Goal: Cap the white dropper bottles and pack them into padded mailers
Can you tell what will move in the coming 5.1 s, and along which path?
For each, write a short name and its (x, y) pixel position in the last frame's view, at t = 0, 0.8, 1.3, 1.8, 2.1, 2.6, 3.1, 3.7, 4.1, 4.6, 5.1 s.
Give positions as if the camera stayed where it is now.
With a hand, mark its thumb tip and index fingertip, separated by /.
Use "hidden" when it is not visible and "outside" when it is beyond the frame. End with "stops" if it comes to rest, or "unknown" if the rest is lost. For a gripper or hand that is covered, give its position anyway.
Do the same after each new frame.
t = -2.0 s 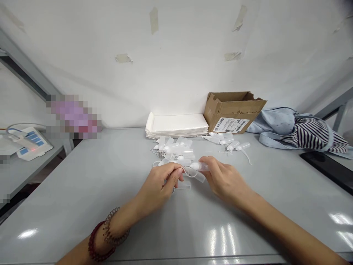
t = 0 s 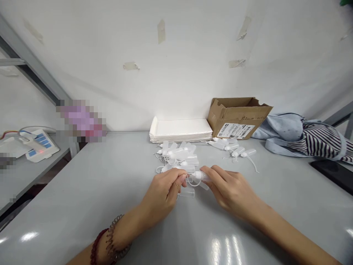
translucent dropper bottle with white cap: (202, 175) (202, 178) (202, 182) (202, 181) (205, 181) (205, 185) (206, 190) (202, 182) (202, 184) (200, 183) (203, 181)
left hand: (182, 176)/(189, 183) (183, 177)/(190, 184) (185, 185)/(192, 189) (184, 183)/(191, 187) (188, 184)/(196, 187) (191, 186)/(192, 191) (192, 193)/(193, 199) (190, 183)/(191, 189) (187, 184)/(189, 192) (188, 184)/(190, 193) (185, 178)/(190, 181)
right hand: (207, 178)/(201, 173) (207, 182)/(201, 175) (209, 185)/(200, 178) (208, 184)/(199, 177) (211, 181)/(201, 178) (210, 185)/(200, 179) (217, 186)/(201, 182) (211, 185)/(200, 178) (208, 185)/(198, 179) (211, 183)/(198, 177) (208, 184)/(201, 175)

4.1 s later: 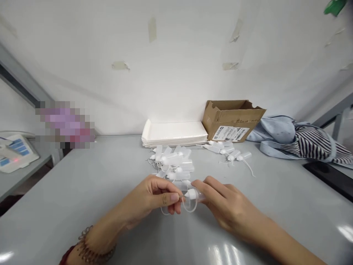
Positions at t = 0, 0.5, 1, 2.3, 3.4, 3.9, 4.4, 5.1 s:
translucent dropper bottle with white cap: (197, 195) (195, 195) (198, 193) (194, 194) (173, 162) (173, 162) hidden hidden
translucent dropper bottle with white cap: (244, 156) (244, 156) (244, 156) (244, 156) (244, 156) (252, 161) (215, 163) (207, 175)
left hand: (181, 196)/(183, 204) (182, 196)/(184, 205) (178, 189)/(184, 193) (177, 191)/(179, 204) (163, 174)/(167, 178) (166, 176)/(170, 178) (184, 196)/(188, 179) (177, 189)/(181, 189)
right hand: (204, 196)/(193, 188) (207, 193)/(193, 186) (204, 194)/(197, 184) (197, 198)/(192, 188) (245, 157)/(238, 153) (251, 163)/(245, 162) (213, 170)/(212, 161) (205, 182)/(204, 169)

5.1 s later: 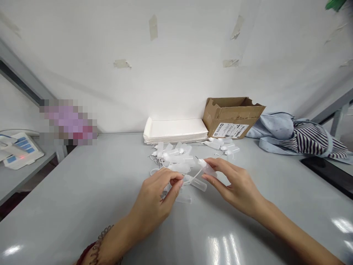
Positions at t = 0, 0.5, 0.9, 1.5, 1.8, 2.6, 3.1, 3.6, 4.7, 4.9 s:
translucent dropper bottle with white cap: (207, 168) (210, 168) (201, 182) (199, 183) (200, 181) (200, 182) (201, 183) (200, 186) (198, 180) (199, 181)
left hand: (179, 182)/(183, 182) (180, 182)/(183, 183) (180, 182)/(186, 184) (179, 181)/(186, 183) (179, 181)/(186, 183) (179, 180)/(186, 182) (179, 180)/(186, 183) (178, 188)/(188, 189) (181, 188)/(188, 181) (181, 189)/(188, 182)
right hand: (206, 175)/(204, 163) (208, 175)/(208, 163) (204, 187)/(196, 176) (203, 189)/(195, 180) (204, 189)/(195, 178) (206, 189)/(196, 178) (206, 189)/(196, 179) (206, 189)/(195, 182) (204, 186)/(195, 177) (204, 187)/(195, 178)

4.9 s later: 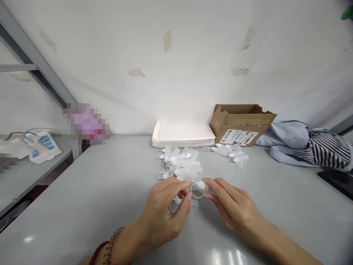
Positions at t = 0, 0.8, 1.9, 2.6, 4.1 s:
translucent dropper bottle with white cap: (207, 187) (200, 176) (187, 170) hidden hidden
translucent dropper bottle with white cap: (240, 158) (240, 158) (232, 170) (214, 187) (215, 195)
left hand: (188, 194)/(196, 188) (182, 175)/(180, 184) (175, 169)/(175, 173) (187, 183)/(189, 185) (191, 191)/(197, 196)
right hand: (211, 195)/(203, 184) (220, 177)/(214, 166) (237, 171)/(230, 169) (217, 193)/(208, 183) (219, 202)/(209, 192)

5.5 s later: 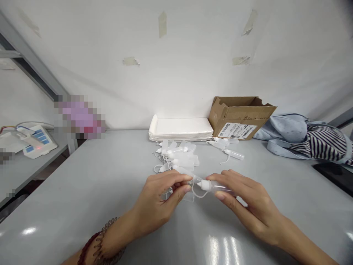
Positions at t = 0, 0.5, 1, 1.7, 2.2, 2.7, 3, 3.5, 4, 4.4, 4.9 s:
translucent dropper bottle with white cap: (214, 187) (213, 189) (211, 193) (212, 188) (212, 189) (211, 187) (210, 189) (208, 193) (209, 186) (188, 162) (181, 156)
left hand: (188, 187)/(195, 185) (186, 188)/(189, 196) (188, 195)/(192, 205) (187, 187)/(191, 198) (189, 186)/(192, 196) (188, 184)/(191, 197) (187, 187)/(193, 193) (185, 192)/(190, 201) (185, 185)/(194, 193) (176, 166)/(175, 174) (168, 155)/(168, 156)
right hand: (220, 192)/(207, 182) (220, 193)/(205, 185) (220, 197)/(204, 191) (219, 192)/(205, 183) (220, 195)/(206, 186) (217, 193)/(204, 182) (217, 193)/(204, 184) (214, 198)/(198, 190) (211, 191)/(199, 184) (217, 173)/(213, 156) (233, 158)/(229, 153)

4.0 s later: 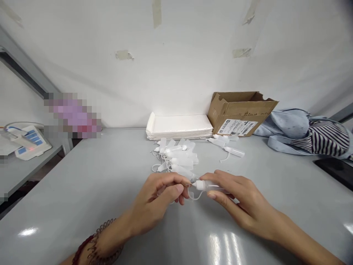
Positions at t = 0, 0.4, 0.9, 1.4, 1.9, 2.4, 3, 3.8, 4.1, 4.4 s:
translucent dropper bottle with white cap: (208, 185) (187, 161) (179, 155) (178, 156) hidden hidden hidden hidden hidden hidden
translucent dropper bottle with white cap: (236, 152) (236, 152) (235, 152) (237, 155) (215, 167) (211, 174) (206, 182) (204, 184) stops
left hand: (183, 185)/(193, 193) (174, 165)/(173, 173) (166, 153)/(166, 155) (157, 149)/(161, 154) (188, 178)/(190, 180) (183, 176)/(186, 174) (183, 178)/(184, 183) (183, 180)/(185, 187) (184, 180)/(189, 188) (186, 183)/(188, 184)
right hand: (211, 191)/(198, 184) (217, 171)/(213, 154) (233, 155)/(229, 150) (236, 156)/(234, 155) (216, 168)/(212, 162) (212, 180)/(205, 169) (211, 189)/(199, 177) (214, 190)/(200, 179) (215, 189)/(197, 179) (212, 190)/(199, 179)

